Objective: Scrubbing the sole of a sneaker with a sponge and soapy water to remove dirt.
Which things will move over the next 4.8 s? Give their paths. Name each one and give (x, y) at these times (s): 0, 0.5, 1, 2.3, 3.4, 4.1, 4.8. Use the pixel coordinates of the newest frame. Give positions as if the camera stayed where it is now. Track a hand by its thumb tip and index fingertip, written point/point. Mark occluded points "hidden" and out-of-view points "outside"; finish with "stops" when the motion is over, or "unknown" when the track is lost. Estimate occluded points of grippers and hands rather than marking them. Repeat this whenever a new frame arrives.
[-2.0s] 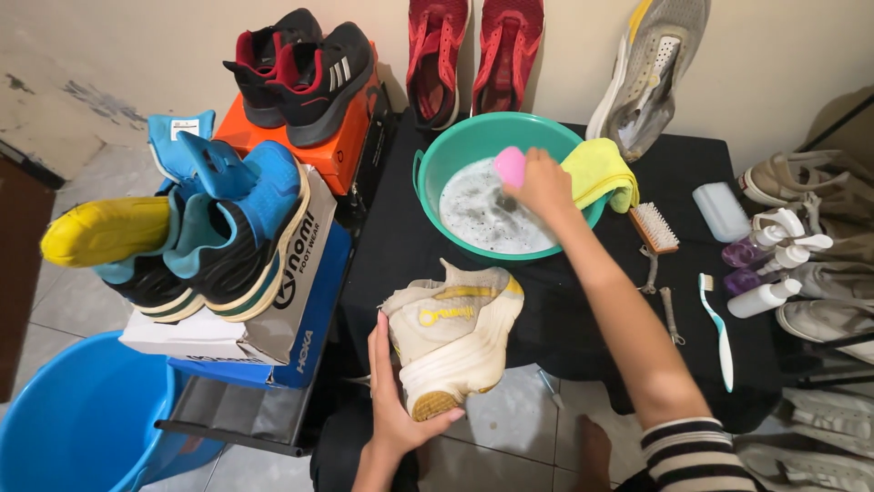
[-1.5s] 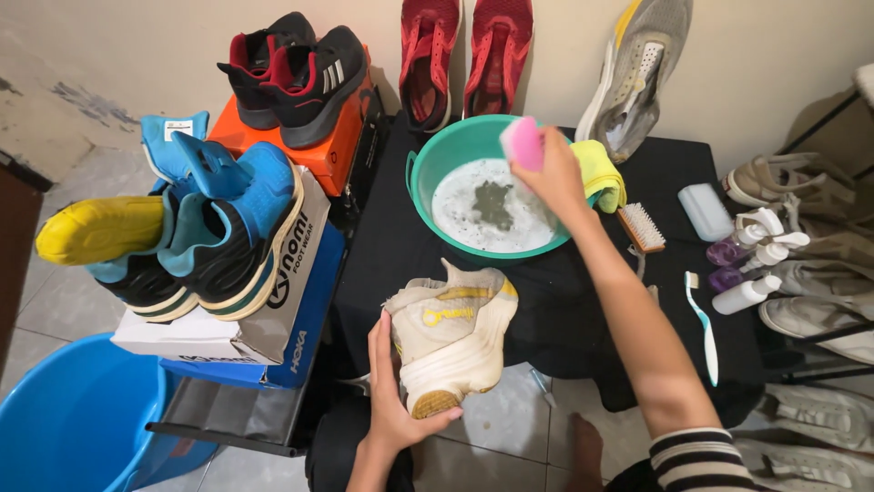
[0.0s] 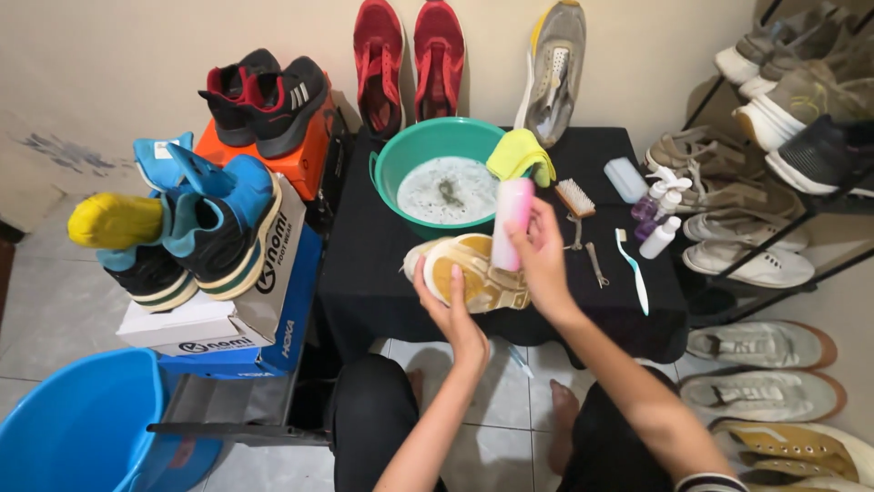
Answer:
pink scrubbing sponge: (512, 224) (530, 239) (488, 250) (497, 249) (512, 250) (493, 263) (531, 244)
left hand: (453, 264)/(421, 256) (438, 282)/(427, 260) (430, 280)/(421, 262) (424, 283)/(419, 265) (414, 281)/(409, 265) (409, 286)/(409, 274) (408, 286)/(410, 270)
right hand: (503, 225)/(518, 196) (514, 256)/(528, 220) (482, 274)/(475, 251) (490, 273)/(478, 249) (514, 273)/(508, 242) (492, 286)/(478, 265) (528, 266)/(517, 241)

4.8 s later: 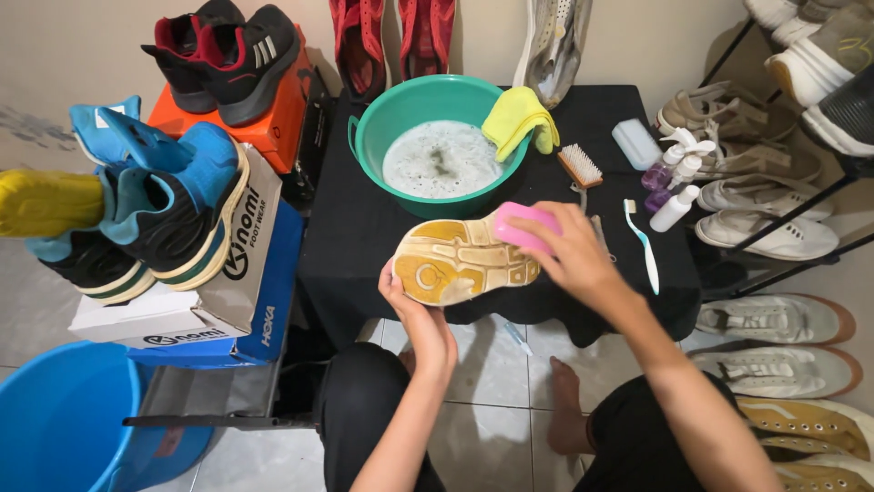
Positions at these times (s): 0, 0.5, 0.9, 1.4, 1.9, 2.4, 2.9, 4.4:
pink scrubbing sponge: (526, 227) (508, 233) (511, 233) (520, 226) (528, 230) (523, 234) (535, 220) (525, 231)
left hand: (389, 277)/(392, 259) (388, 269)/(394, 252) (386, 268)/(393, 252) (390, 269)/(393, 253) (395, 271)/(396, 253) (395, 268)/(396, 249) (390, 268)/(394, 251) (410, 259)/(394, 247)
right hand: (523, 251)/(510, 223) (505, 255)/(489, 232) (505, 255)/(492, 232) (517, 248)/(504, 224) (524, 253)/(515, 232) (520, 259)/(513, 234) (533, 241)/(523, 218) (524, 255)/(518, 230)

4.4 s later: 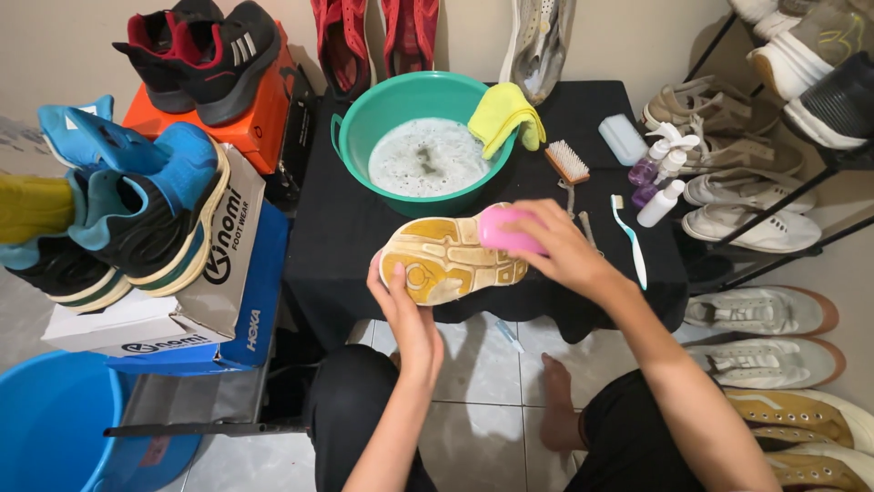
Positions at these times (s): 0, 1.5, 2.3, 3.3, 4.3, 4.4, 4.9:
pink scrubbing sponge: (512, 230) (517, 228) (514, 230) (518, 230) (531, 215) (520, 229) (514, 223)
right hand: (511, 254)/(505, 229) (516, 250)/(505, 228) (512, 253)/(503, 233) (513, 253)/(514, 228) (526, 240)/(525, 216) (513, 248)/(510, 224) (507, 244)/(507, 224)

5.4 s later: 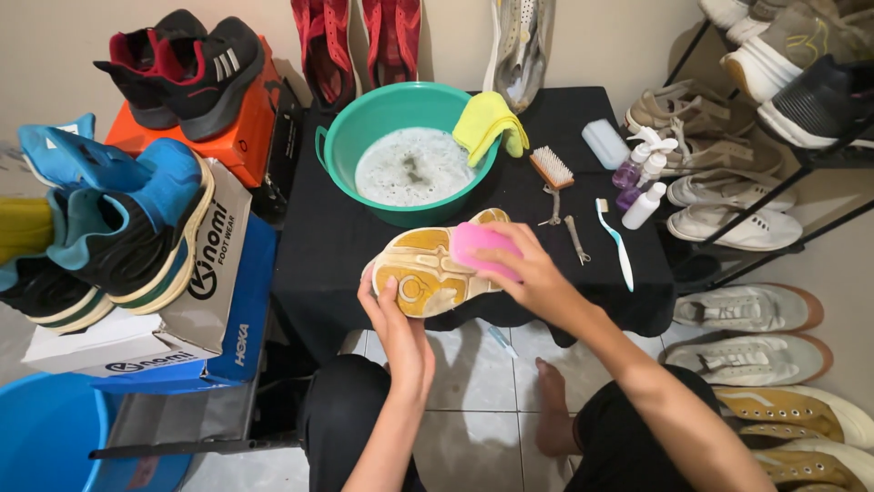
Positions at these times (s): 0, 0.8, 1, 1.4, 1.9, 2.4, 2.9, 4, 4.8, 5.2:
pink scrubbing sponge: (485, 250) (492, 223) (485, 234) (498, 226) (504, 239) (505, 227) (502, 232) (506, 244) (503, 241) (495, 250)
right hand: (477, 273)/(467, 255) (490, 244)/(481, 228) (485, 257)/(473, 240) (496, 245)/(486, 227) (504, 259)/(495, 236) (505, 249)/(498, 226) (500, 253)/(500, 227) (504, 265)/(496, 239) (505, 261)/(497, 241) (494, 271)/(485, 249)

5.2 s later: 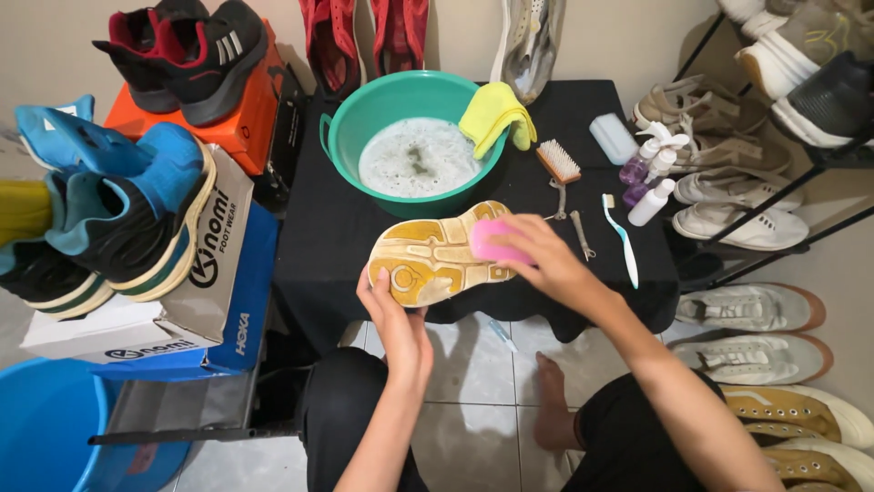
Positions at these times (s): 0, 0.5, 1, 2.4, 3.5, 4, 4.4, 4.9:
pink scrubbing sponge: (500, 243) (509, 233) (488, 253) (488, 251) (486, 260) (480, 263) (478, 256) (481, 268)
right hand: (499, 265)/(490, 242) (508, 254)/(503, 227) (494, 274)/(481, 253) (488, 267)/(469, 250) (487, 279)/(469, 262) (478, 283)/(461, 264) (477, 274)/(458, 254) (480, 288)/(460, 271)

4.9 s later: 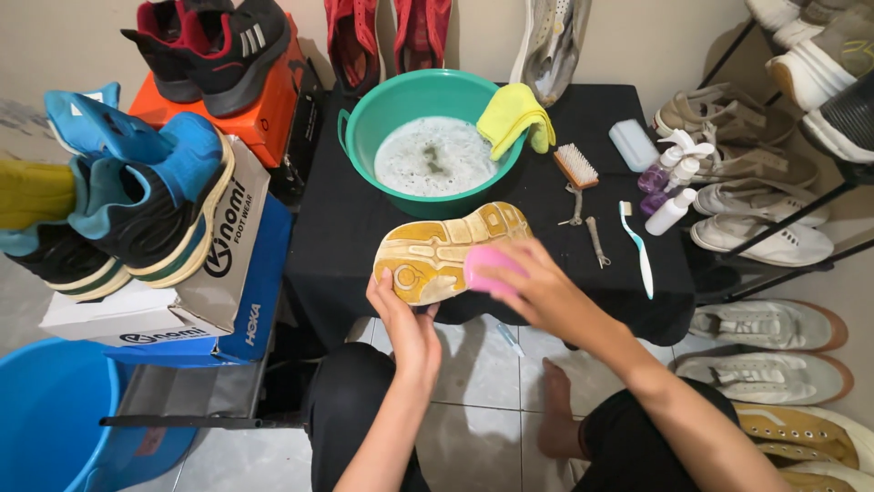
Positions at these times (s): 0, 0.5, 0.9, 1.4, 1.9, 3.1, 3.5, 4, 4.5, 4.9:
pink scrubbing sponge: (494, 271) (510, 235) (494, 254) (513, 240) (524, 270) (499, 252) (496, 251) (497, 274) (502, 250) (492, 252)
right hand: (493, 291)/(474, 273) (508, 259)/(532, 197) (485, 275)/(480, 227) (514, 268)/(535, 212) (532, 276)/(534, 260) (499, 277)/(485, 247) (497, 276)/(483, 249) (501, 299)/(487, 279) (504, 270)/(487, 250) (494, 276)/(478, 255)

